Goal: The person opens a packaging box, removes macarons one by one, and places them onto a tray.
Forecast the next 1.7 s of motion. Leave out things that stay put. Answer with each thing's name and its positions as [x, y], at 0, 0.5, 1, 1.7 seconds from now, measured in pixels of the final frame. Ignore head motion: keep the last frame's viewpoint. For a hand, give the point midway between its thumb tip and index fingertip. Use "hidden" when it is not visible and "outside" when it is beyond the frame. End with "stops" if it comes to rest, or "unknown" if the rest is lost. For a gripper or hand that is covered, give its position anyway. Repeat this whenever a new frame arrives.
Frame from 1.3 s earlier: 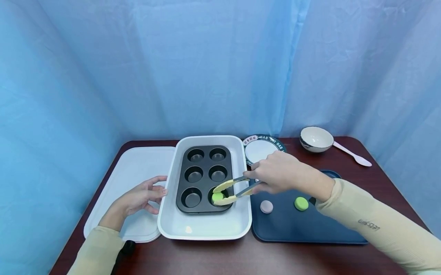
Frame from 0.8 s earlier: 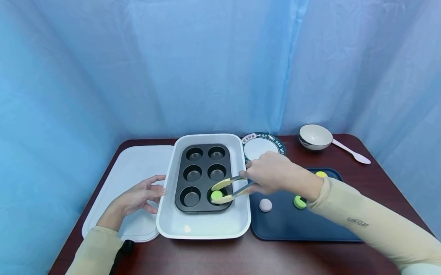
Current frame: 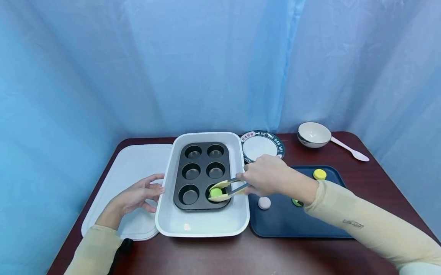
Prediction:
yellow-tipped metal tongs: [236, 186] [237, 186] [236, 187] [252, 173]
green macaron: [216, 193] [216, 193] [215, 192] [222, 176]
right hand: [246, 186] [246, 185] [246, 186] [266, 174]

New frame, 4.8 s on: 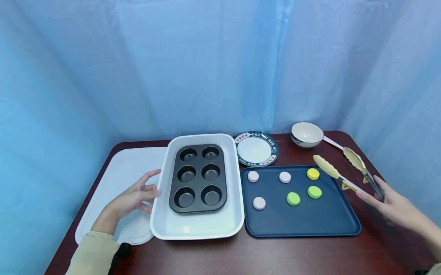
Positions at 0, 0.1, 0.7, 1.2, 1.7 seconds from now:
right hand: [368, 182] [366, 184] [360, 185] [357, 188] [364, 171]

